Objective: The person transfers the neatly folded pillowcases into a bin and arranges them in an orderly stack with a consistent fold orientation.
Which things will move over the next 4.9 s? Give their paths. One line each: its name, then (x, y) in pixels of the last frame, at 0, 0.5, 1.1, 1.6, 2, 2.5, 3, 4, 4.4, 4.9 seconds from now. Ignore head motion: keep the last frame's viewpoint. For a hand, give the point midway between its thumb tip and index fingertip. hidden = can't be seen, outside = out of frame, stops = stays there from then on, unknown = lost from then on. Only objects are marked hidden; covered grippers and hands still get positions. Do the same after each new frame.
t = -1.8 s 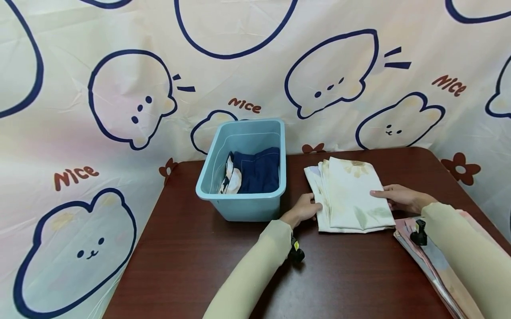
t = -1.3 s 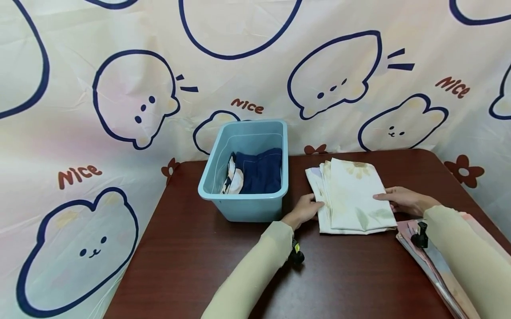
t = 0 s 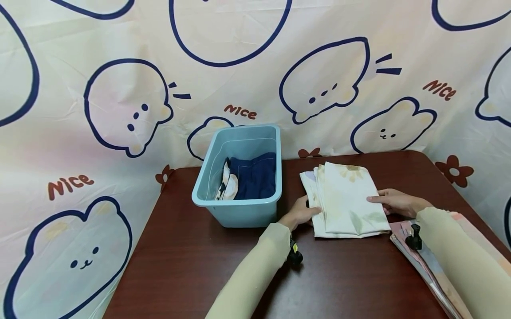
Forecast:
folded white floral pillowcase: (344, 200) (345, 200) (345, 200) (345, 200) (347, 200) (347, 196) (348, 193) (348, 188) (345, 185) (341, 180)
left hand: (313, 200) (313, 199) (313, 199) (312, 198) (314, 198) (313, 194) (314, 192) (310, 186) (307, 183) (301, 177)
right hand: (361, 200) (361, 201) (362, 199) (361, 198) (363, 195) (364, 191) (367, 189) (366, 180) (364, 177) (361, 172)

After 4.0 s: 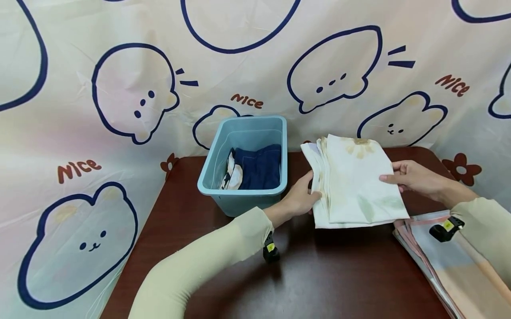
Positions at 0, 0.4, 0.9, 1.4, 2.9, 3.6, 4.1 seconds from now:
folded white floral pillowcase: (354, 183) (352, 180) (348, 174) (340, 168) (311, 161) (297, 160) (288, 158)
left hand: (316, 179) (313, 176) (308, 170) (298, 162) (270, 154) (258, 154) (251, 151)
right hand: (372, 175) (371, 172) (368, 167) (361, 162) (334, 154) (321, 154) (313, 151)

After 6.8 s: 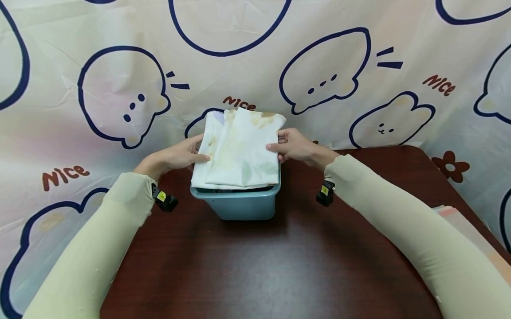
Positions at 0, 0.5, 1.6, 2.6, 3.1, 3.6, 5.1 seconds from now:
folded white floral pillowcase: (240, 150) (237, 155) (237, 158) (241, 160) (241, 160) (251, 170) (251, 170)
left hand: (208, 144) (208, 147) (211, 152) (214, 153) (213, 154) (215, 155) (213, 160)
right hand: (262, 145) (258, 150) (258, 154) (257, 154) (257, 154) (255, 151) (268, 152)

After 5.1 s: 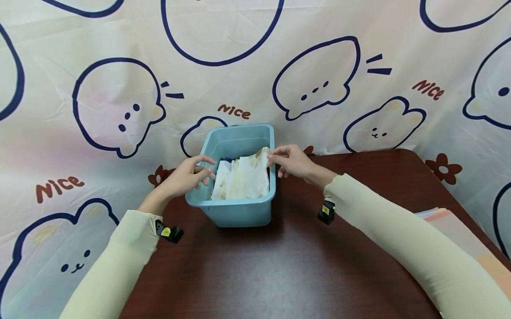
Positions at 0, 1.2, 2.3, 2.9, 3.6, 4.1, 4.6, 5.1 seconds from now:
left hand: (208, 167) (215, 177) (229, 185) (239, 187) (254, 185) (267, 183) (283, 183) (298, 187)
right hand: (263, 157) (291, 163) (307, 171) (315, 173) (329, 172) (338, 171) (350, 171) (357, 171)

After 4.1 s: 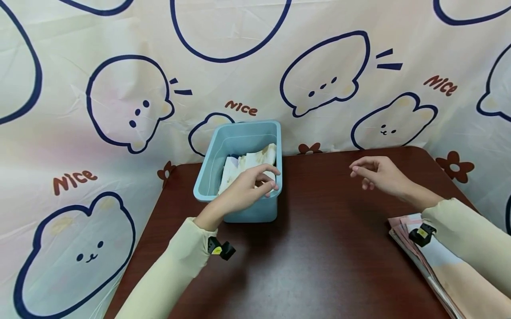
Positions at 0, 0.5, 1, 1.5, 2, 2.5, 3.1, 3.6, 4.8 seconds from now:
folded peach and blue checked pillowcase: (454, 264) (454, 264) (454, 264) (454, 264) (454, 264) (454, 264) (454, 264) (454, 264) (441, 254)
left hand: (273, 180) (290, 179) (305, 184) (314, 188) (321, 195) (319, 204) (314, 210) (313, 213) (308, 217)
right hand: (346, 169) (358, 168) (364, 169) (370, 172) (376, 177) (381, 183) (391, 198) (402, 214) (392, 212)

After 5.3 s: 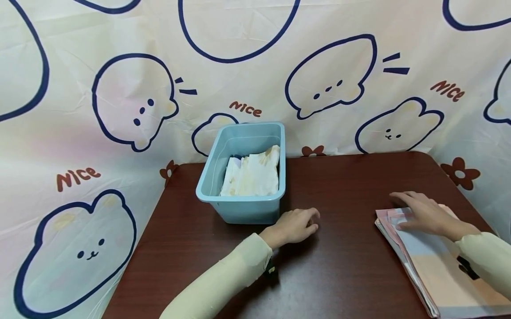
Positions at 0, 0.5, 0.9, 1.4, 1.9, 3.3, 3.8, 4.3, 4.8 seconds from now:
folded peach and blue checked pillowcase: (438, 255) (426, 247) (418, 242) (408, 235) (402, 230) stops
left hand: (314, 222) (312, 223) (313, 222) (319, 222) (322, 222) (327, 220) (331, 218) (339, 218) (341, 220)
right hand: (387, 211) (379, 206) (372, 201) (366, 197) (362, 192) (369, 190) (384, 191) (400, 192) (414, 198)

